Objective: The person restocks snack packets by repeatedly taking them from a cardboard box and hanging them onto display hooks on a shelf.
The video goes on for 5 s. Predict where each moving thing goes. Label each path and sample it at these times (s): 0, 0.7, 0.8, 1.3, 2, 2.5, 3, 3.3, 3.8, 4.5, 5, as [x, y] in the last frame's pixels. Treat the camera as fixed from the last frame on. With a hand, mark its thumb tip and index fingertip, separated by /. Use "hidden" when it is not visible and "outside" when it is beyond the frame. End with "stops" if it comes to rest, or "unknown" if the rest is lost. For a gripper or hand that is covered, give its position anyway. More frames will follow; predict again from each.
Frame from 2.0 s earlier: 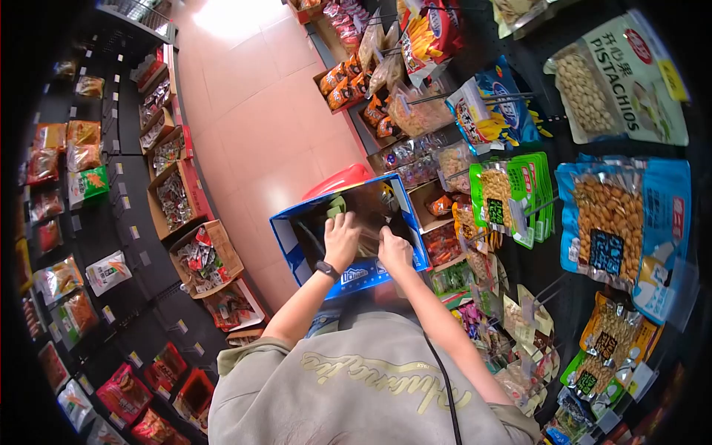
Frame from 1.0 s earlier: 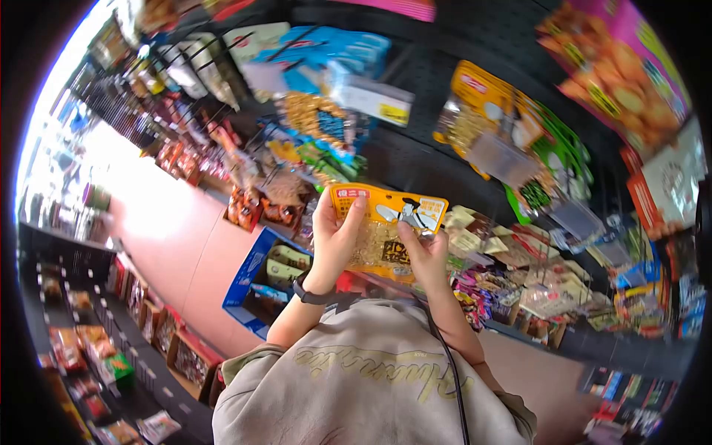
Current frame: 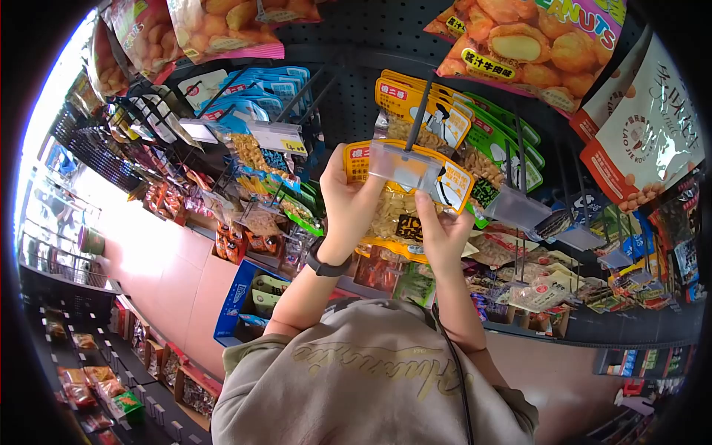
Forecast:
yellow peanut packet: [403, 200] [416, 148] [417, 148] [415, 141] stops
yellow peanut packet: hidden hidden hidden hidden hidden hidden [279, 297] [277, 298] [252, 287] [373, 236] [402, 195]
pale green snack packet: [267, 291] [267, 291] [267, 291] [267, 291] [267, 291] [268, 300] [258, 303] [259, 305] [270, 297] stops
left hand: [386, 158]/[378, 156] [406, 106]/[399, 101] [407, 105]/[400, 99] [356, 185]/[340, 164] [264, 286]/[259, 276] [272, 284]/[273, 283] [258, 293]/[252, 288] [266, 301]/[253, 290] [239, 293]/[229, 287] [343, 240]/[335, 217] [365, 171]/[374, 160]
right hand: [419, 198]/[421, 185] [433, 133]/[432, 128] [433, 133]/[432, 127] [410, 197]/[455, 180] [283, 302]/[280, 284] [282, 278]/[286, 282] [279, 291]/[284, 291] [278, 299]/[284, 297] [258, 287]/[257, 283] [387, 226]/[396, 212] [428, 185]/[437, 173]

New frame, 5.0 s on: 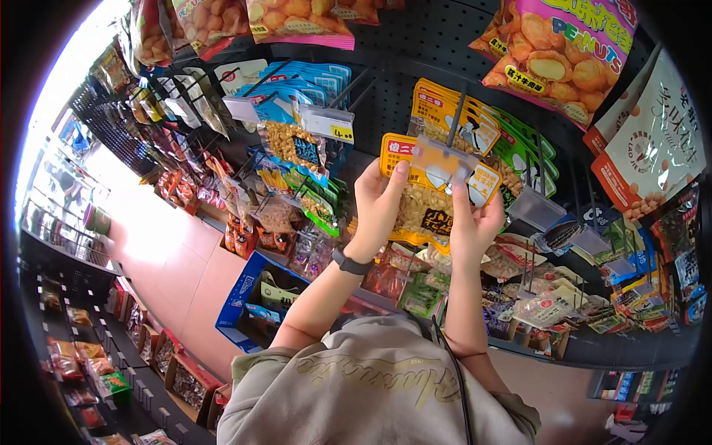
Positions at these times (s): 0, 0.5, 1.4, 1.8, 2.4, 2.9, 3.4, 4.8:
yellow peanut packet: [432, 194] [439, 177] [439, 150] stops
pale green snack packet: [276, 294] [276, 294] [276, 294] [276, 294] [274, 289] [282, 307] [250, 277] [383, 254]
left hand: [404, 165]/[411, 157] [415, 143]/[420, 141] [366, 202]/[350, 174] [282, 288]/[280, 279] [275, 290]/[273, 276] [262, 303]/[263, 302] [235, 280]/[234, 278] [367, 247]/[367, 244]
right hand: [460, 183]/[468, 173] [464, 162]/[472, 151] [410, 180]/[455, 176] [281, 282]/[273, 273] [286, 291]/[287, 291] [284, 301]/[283, 302] [260, 275]/[259, 270] [399, 250]/[399, 252]

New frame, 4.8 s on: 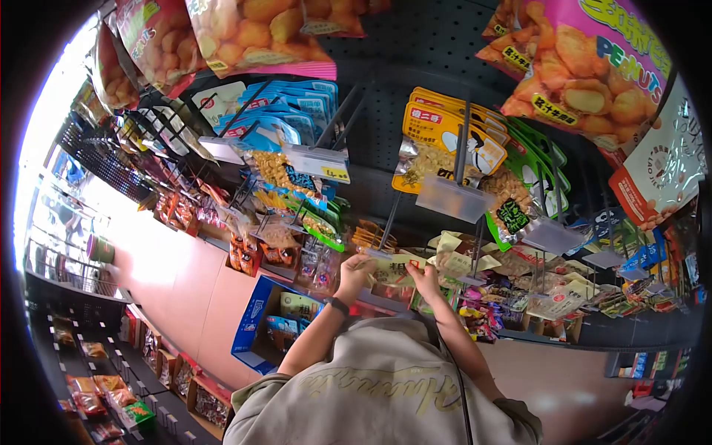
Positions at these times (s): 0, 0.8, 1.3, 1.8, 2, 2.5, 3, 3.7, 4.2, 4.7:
pale green snack packet: [392, 268] [392, 241] [394, 228] stops
pale green snack packet: [300, 306] [300, 306] [300, 306] [300, 306] [300, 306] [297, 305] [304, 309] [281, 321] [268, 310] [339, 290]
left hand: [375, 265]/[374, 261] [378, 222]/[378, 223] [370, 216]/[365, 205] [281, 323]/[280, 319] [275, 333]/[273, 330] [281, 307]/[274, 300] [285, 300]/[284, 297] [267, 324]/[265, 324] [256, 312]/[254, 308] [319, 292]/[319, 289]
right hand: [407, 264]/[408, 265] [410, 231]/[410, 232] [413, 223]/[420, 225] [342, 301]/[341, 305] [297, 309]/[297, 308] [309, 309]/[311, 301] [312, 313]/[313, 310] [294, 314]/[294, 312] [290, 293]/[289, 290] [373, 288]/[369, 284]

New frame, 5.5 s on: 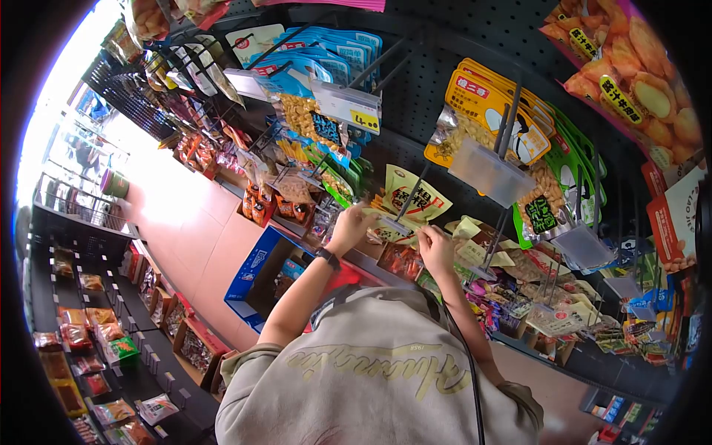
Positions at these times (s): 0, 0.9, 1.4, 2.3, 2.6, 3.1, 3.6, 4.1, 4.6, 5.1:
pale green snack packet: [389, 226] [409, 198] [419, 201] stops
blue peanut packet: [289, 273] [289, 273] [289, 273] [294, 284] [296, 288] [283, 280] [268, 224] [371, 150] [374, 136] [365, 137]
left hand: [375, 215]/[372, 211] [394, 182]/[385, 182] [317, 281]/[316, 272] [281, 284]/[269, 276] [279, 273]/[274, 271] [273, 283]/[268, 282] [248, 225]/[245, 219] [348, 129]/[328, 103] [346, 112]/[324, 88] [330, 100]/[320, 86]
right hand: [419, 231]/[421, 231] [434, 193]/[441, 192] [398, 260]/[397, 254] [304, 276]/[308, 269] [308, 276]/[310, 274] [299, 271]/[299, 269] [290, 218]/[294, 217] [419, 139]/[427, 141] [420, 117]/[432, 115] [406, 113]/[418, 114]

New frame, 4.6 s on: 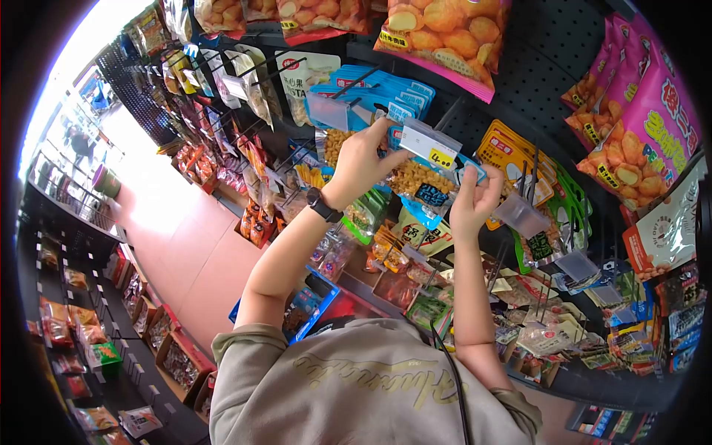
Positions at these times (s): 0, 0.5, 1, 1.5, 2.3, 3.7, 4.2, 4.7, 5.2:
blue peanut packet: [426, 178] [424, 179] [418, 186] [422, 187] [421, 185] [422, 187] [444, 150] [453, 153] [453, 153]
left hand: [409, 156]/[391, 131] [402, 145]/[394, 130] [413, 142]/[405, 130] [410, 146]/[410, 131] [408, 145]/[416, 133] [417, 148]/[416, 135] [441, 116]/[428, 93] [409, 174]/[430, 152] [289, 306]/[290, 304]
right hand: [470, 169]/[477, 168] [466, 167]/[472, 168] [445, 157]/[460, 151] [436, 157]/[436, 147] [438, 157]/[445, 139] [442, 153]/[441, 145] [466, 113]/[477, 115] [442, 147]/[456, 135] [297, 288]/[291, 280]

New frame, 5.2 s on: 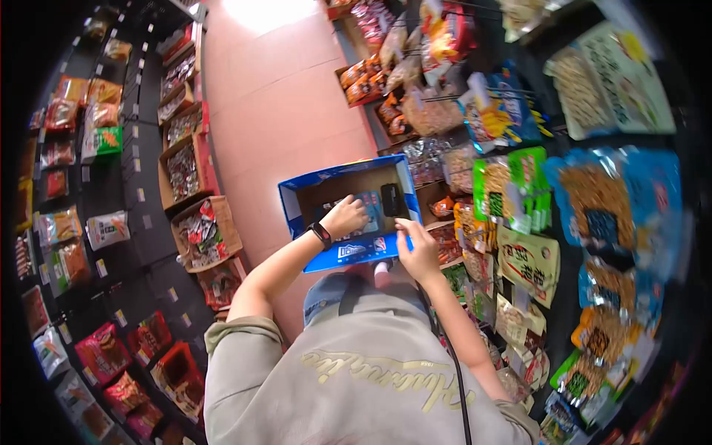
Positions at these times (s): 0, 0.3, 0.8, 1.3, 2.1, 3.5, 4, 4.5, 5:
blue peanut packet: [356, 215] [358, 211] [359, 213] [364, 207] [610, 321] [603, 312] [630, 290] [612, 285] [612, 285]
left hand: [360, 222]/[362, 218] [349, 204]/[355, 195] [354, 203]/[352, 189] [348, 190]/[348, 189] [624, 322]/[632, 328] [642, 310]/[649, 301] [643, 296]/[668, 293] [401, 246]/[407, 241] [339, 209]/[337, 205]
right hand: [401, 235]/[401, 221] [373, 215]/[379, 211] [371, 223]/[375, 221] [388, 214]/[391, 211] [618, 356]/[615, 350] [647, 339]/[646, 332] [631, 336]/[642, 354] [471, 267]/[478, 260] [364, 213]/[368, 211]

